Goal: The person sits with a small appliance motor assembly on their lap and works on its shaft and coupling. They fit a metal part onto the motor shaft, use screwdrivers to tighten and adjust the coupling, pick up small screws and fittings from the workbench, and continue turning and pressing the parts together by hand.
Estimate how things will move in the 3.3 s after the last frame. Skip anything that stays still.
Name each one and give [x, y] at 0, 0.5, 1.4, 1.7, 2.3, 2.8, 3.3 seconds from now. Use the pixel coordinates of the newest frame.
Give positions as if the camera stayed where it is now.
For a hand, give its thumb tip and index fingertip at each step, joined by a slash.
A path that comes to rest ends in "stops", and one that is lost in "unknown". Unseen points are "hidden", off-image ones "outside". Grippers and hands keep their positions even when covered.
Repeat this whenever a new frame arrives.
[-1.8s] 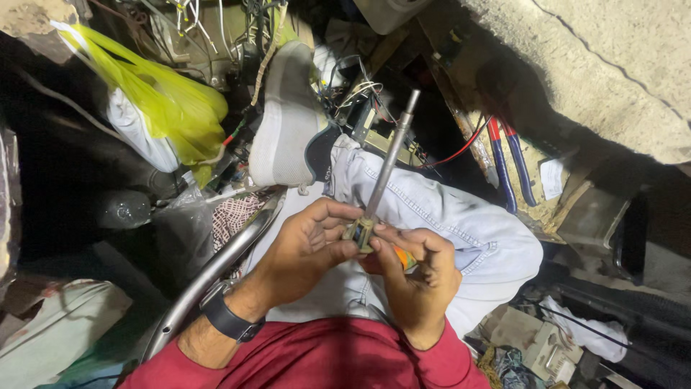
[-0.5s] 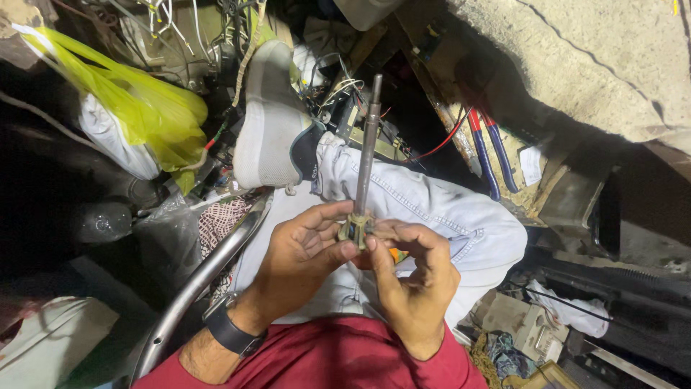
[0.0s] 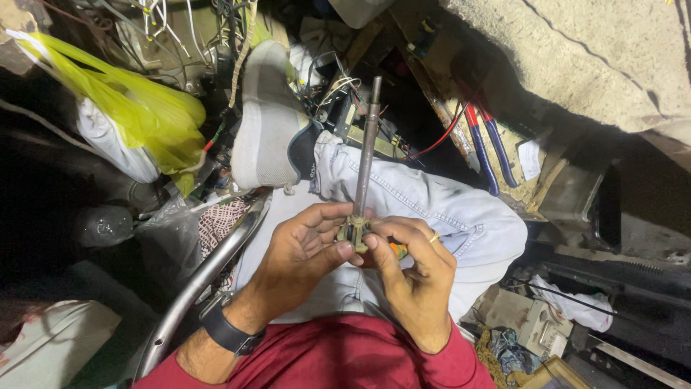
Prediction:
metal shaft with plastic coupling: [366, 166] [357, 165] [358, 155] [358, 163] [365, 183] [368, 166] [357, 171]
left hand: [349, 246]/[357, 211] [345, 244]/[353, 211] [357, 228]/[360, 201] [370, 232]/[371, 205] [373, 239]/[375, 220] [375, 243]/[374, 209] [364, 254]/[364, 224]
right hand: [372, 239]/[379, 226] [364, 243]/[362, 233] [372, 240]/[373, 226] [378, 240]/[386, 232] [381, 246]/[390, 238] [389, 233]/[388, 226] [372, 249]/[375, 241]

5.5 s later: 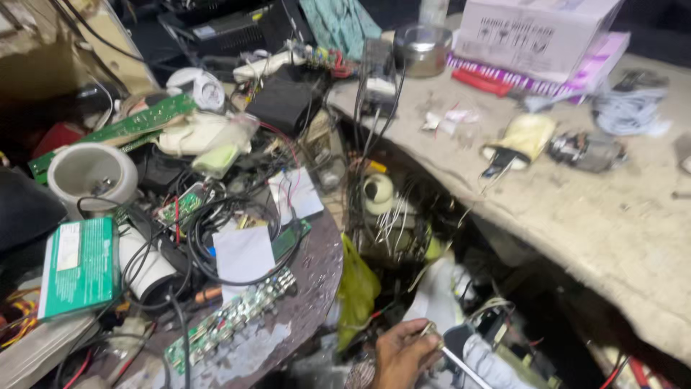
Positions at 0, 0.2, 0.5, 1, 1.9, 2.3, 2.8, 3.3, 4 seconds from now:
metal shaft with plastic coupling: [470, 372] [478, 358] [470, 357] [493, 344] [495, 388] outside outside outside outside
left hand: [434, 336]/[430, 322] [441, 321]/[439, 305] [432, 310]/[429, 302] [445, 312]/[444, 292] [444, 339]/[440, 327] [437, 339]/[436, 323] [443, 349]/[444, 331] outside/[447, 387] outside

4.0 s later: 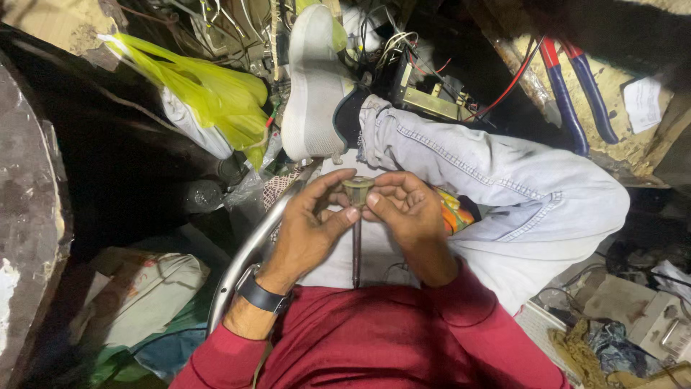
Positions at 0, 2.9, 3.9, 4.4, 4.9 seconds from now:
metal shaft with plastic coupling: [356, 233] [366, 224] [368, 230] [369, 233] [373, 228]
yellow-handled screwdriver: hidden hidden [406, 216] [421, 233] [451, 215]
left hand: [358, 214]/[352, 175] [374, 202]/[387, 162] [379, 209]/[390, 166] [377, 211]/[391, 169] [387, 208]/[381, 159]
right hand: [375, 197]/[374, 183] outside [410, 229]/[426, 213] [422, 241]/[440, 230] [464, 230]/[482, 215]

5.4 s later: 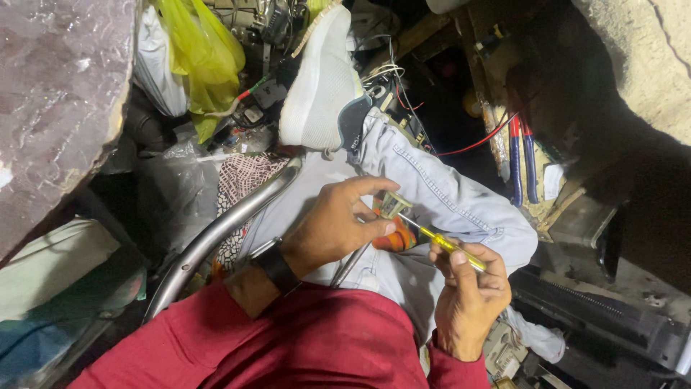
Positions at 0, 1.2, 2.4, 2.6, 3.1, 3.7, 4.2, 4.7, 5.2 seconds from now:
metal shaft with plastic coupling: [363, 244] [380, 230] [352, 231] [351, 232] [355, 232] [357, 234] [352, 236] [347, 237] [347, 234]
yellow-handled screwdriver: [439, 240] [433, 234] [426, 253] [432, 247] [402, 237] [422, 232] [427, 252] [396, 237] [386, 243]
left hand: [391, 228]/[397, 186] [384, 215]/[389, 197] [352, 172]/[373, 177] [352, 174]/[372, 176] [361, 176]/[369, 177] [384, 183]/[381, 178] [382, 183]/[370, 173] [375, 184]/[358, 176] [369, 184]/[356, 178]
right hand: [460, 254]/[466, 246] [458, 243]/[453, 236] [434, 267]/[454, 266] [439, 259]/[459, 257] [401, 248]/[418, 245] [433, 248]/[447, 243] [437, 263]/[461, 266] [399, 252]/[416, 253] [384, 253]/[400, 257]

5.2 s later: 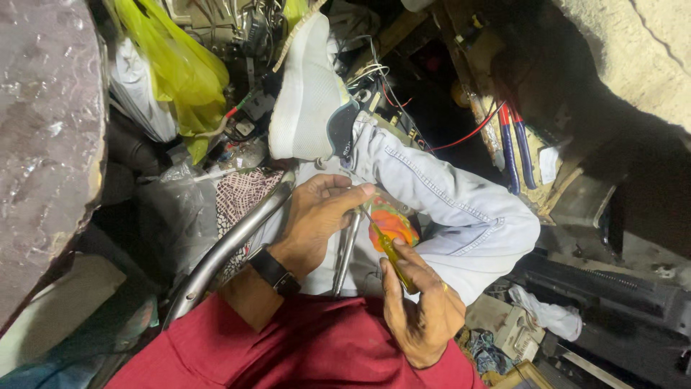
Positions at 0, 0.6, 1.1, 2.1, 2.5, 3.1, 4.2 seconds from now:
yellow-handled screwdriver: [389, 249] [384, 250] [379, 246] [373, 246] [368, 245] [372, 247] [438, 226]
left hand: [367, 191]/[353, 185] [366, 189]/[352, 182] [364, 188]/[355, 184] [364, 189]/[357, 189] [361, 186]/[358, 192] [364, 184]/[362, 192] [374, 219]/[368, 189]
right hand: [387, 258]/[403, 261] [383, 261]/[401, 269] [382, 268]/[395, 269] [378, 267]/[382, 271] [378, 267]/[377, 273] [379, 269]/[383, 274] [453, 240]/[482, 231]

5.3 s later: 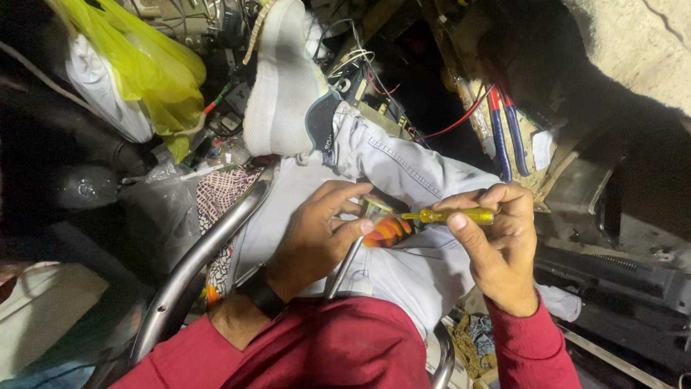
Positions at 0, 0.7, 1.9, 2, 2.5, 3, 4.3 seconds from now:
metal shaft with plastic coupling: [352, 250] [356, 250] [360, 245] [360, 245] [370, 224] [354, 249] [370, 223]
yellow-handled screwdriver: [436, 216] [416, 207] [432, 224] [432, 221] [436, 210] [430, 217] hidden
left hand: [368, 224]/[372, 190] [362, 217]/[368, 204] [369, 216]/[374, 212] [370, 216]/[374, 209] [384, 232]/[375, 210] [367, 216]/[371, 214] [320, 184]/[327, 176]
right hand: [455, 218]/[485, 201] [431, 206]/[455, 190] [445, 228]/[471, 221] [445, 223]/[467, 214] [454, 207]/[472, 195] [447, 218]/[471, 204] [355, 232]/[362, 227]

